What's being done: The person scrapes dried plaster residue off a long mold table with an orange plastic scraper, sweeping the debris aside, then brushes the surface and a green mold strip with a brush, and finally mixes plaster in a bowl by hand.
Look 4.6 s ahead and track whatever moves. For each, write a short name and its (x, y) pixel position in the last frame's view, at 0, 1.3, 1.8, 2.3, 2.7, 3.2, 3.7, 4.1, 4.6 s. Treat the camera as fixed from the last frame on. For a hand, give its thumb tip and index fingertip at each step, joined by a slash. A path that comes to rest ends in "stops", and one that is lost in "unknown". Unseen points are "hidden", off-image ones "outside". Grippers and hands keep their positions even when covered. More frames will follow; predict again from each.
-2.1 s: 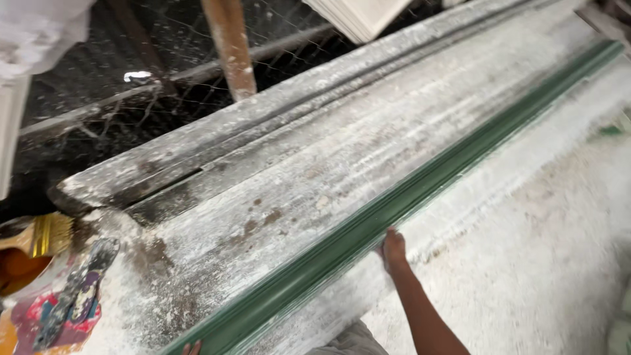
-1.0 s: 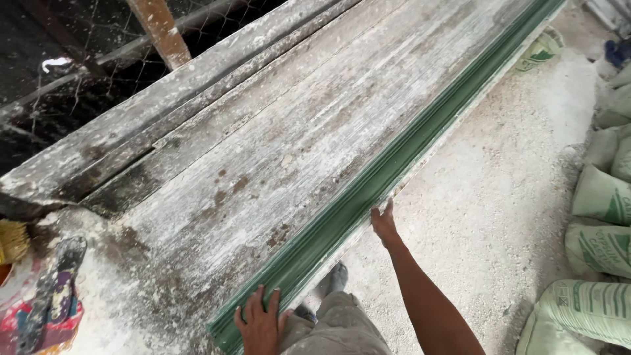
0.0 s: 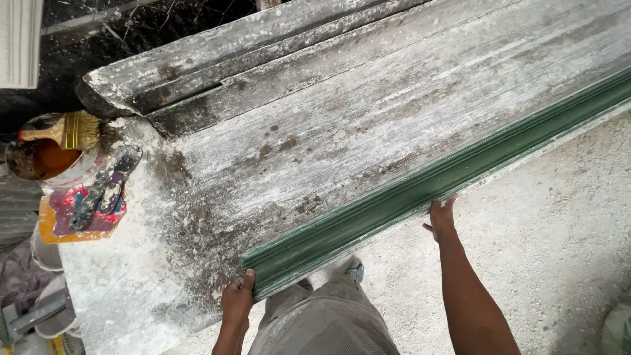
dark green mold strip: (444, 177) (407, 206) stops
olive green mold strip: (330, 59) (330, 59) (330, 59) (406, 2) (439, 81) (469, 95) (464, 97) (440, 106) (411, 117)
left hand: (251, 267)/(253, 288) (246, 136)/(232, 115) (245, 94)/(223, 65) (251, 131)/(252, 127) (292, 219)/(287, 221) (277, 214)/(273, 201) (303, 213)/(297, 204) (310, 208)/(290, 176) (227, 208)/(205, 213)
right hand: (433, 194)/(457, 190) (376, 147)/(378, 155) (397, 121)/(392, 125) (419, 88)/(408, 93) (463, 90)/(450, 93) (447, 126)/(440, 137) (456, 122)/(460, 134) (426, 137)/(441, 126) (424, 136)/(445, 126)

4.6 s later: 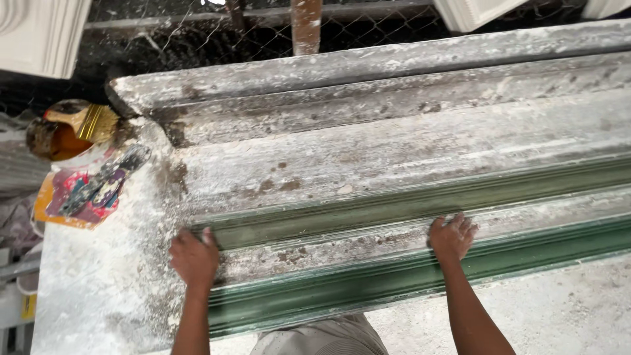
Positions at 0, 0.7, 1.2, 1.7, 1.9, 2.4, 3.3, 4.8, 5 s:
olive green mold strip: (424, 202) (401, 211) (435, 170) stops
yellow paintbrush: (84, 121) (84, 121) (84, 121) (84, 121) (107, 122) (81, 117) (75, 151) outside outside
left hand: (218, 231)/(197, 229) (216, 238)/(204, 250) (178, 275)/(174, 248) (57, 139)/(60, 132) (89, 99)/(89, 106) (86, 122)/(82, 115) (46, 153)/(66, 143) outside outside
right hand: (440, 212)/(466, 208) (420, 204)/(434, 192) (191, 237)/(185, 245) (129, 247)/(144, 241) (156, 260)/(170, 252) (178, 257)/(191, 252) (259, 273)/(261, 265) outside/(590, 345) outside

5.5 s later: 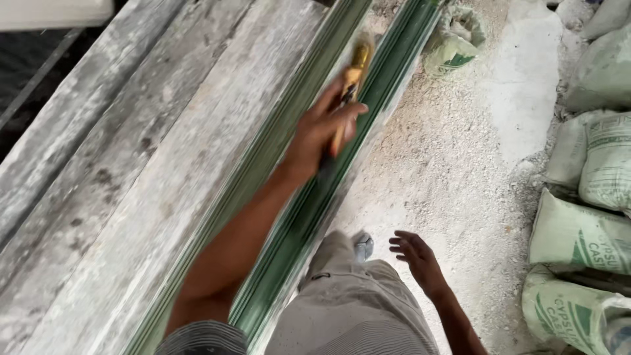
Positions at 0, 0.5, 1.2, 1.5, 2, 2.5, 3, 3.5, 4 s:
yellow paintbrush: (348, 97) outside outside (294, 7) (80, 256) outside outside outside outside
left hand: (353, 122)/(355, 101) outside outside (304, 2)/outside (116, 258)/(91, 244) outside outside outside outside
right hand: (403, 242)/(395, 233) (428, 143)/(420, 143) (421, 96)/(410, 99) (416, 133)/(404, 130) (360, 244)/(351, 235) outside outside outside outside

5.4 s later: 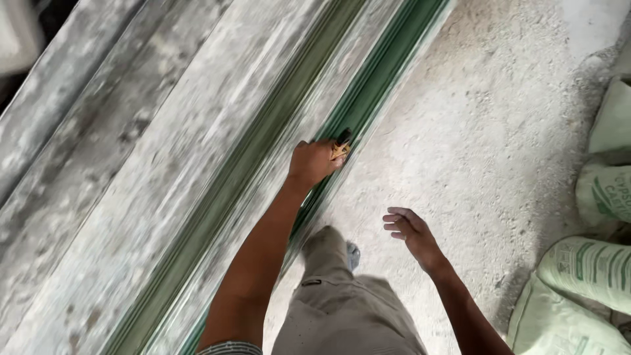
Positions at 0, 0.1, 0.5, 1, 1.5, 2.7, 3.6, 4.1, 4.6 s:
yellow paintbrush: (340, 148) (356, 122) (427, 16) outside outside (377, 49) (216, 317) outside outside
left hand: (341, 159)/(331, 152) (356, 134)/(347, 127) (433, 22)/(417, 23) outside outside (379, 54)/(368, 39) (206, 328)/(199, 306) outside outside/(187, 351)
right hand: (397, 216)/(388, 210) (411, 192)/(401, 187) (431, 103)/(419, 105) (472, 3)/(462, 7) outside outside (249, 246)/(242, 247) (214, 298)/(207, 294) (271, 255)/(260, 250)

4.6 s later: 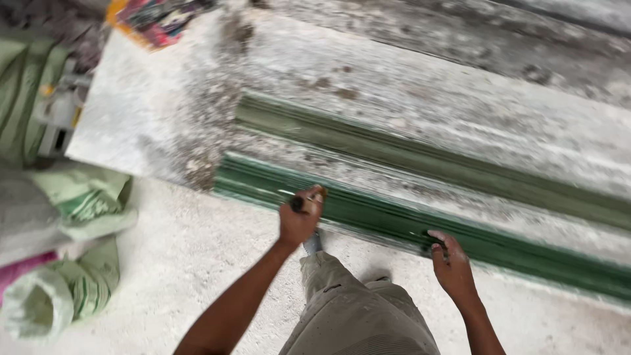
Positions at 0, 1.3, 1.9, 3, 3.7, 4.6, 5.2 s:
yellow paintbrush: (308, 200) outside outside outside (556, 186) (306, 128) (244, 95)
left hand: (319, 198)/(317, 189) outside outside outside (557, 192)/(553, 174) (310, 135)/(301, 114) (254, 97)/(250, 100)
right hand: (436, 246)/(432, 230) outside outside outside outside/(614, 250) (407, 195)/(404, 186) (472, 210)/(482, 215)

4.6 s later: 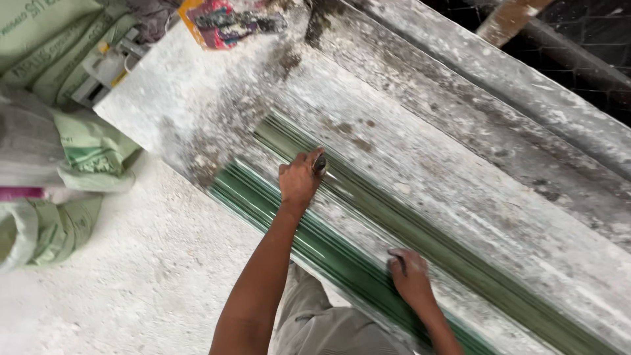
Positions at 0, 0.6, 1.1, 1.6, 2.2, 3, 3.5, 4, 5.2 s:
yellow paintbrush: (319, 164) (274, 115) (438, 221) (572, 307) outside outside outside outside (468, 254)
left hand: (321, 172)/(319, 150) (283, 119)/(278, 120) (447, 230)/(444, 223) (586, 322)/(580, 308) outside outside outside outside (468, 260)/(465, 244)
right hand: (395, 262)/(394, 253) (455, 302)/(463, 310) (456, 315)/(464, 314) outside outside outside outside outside (507, 330)/(506, 325)

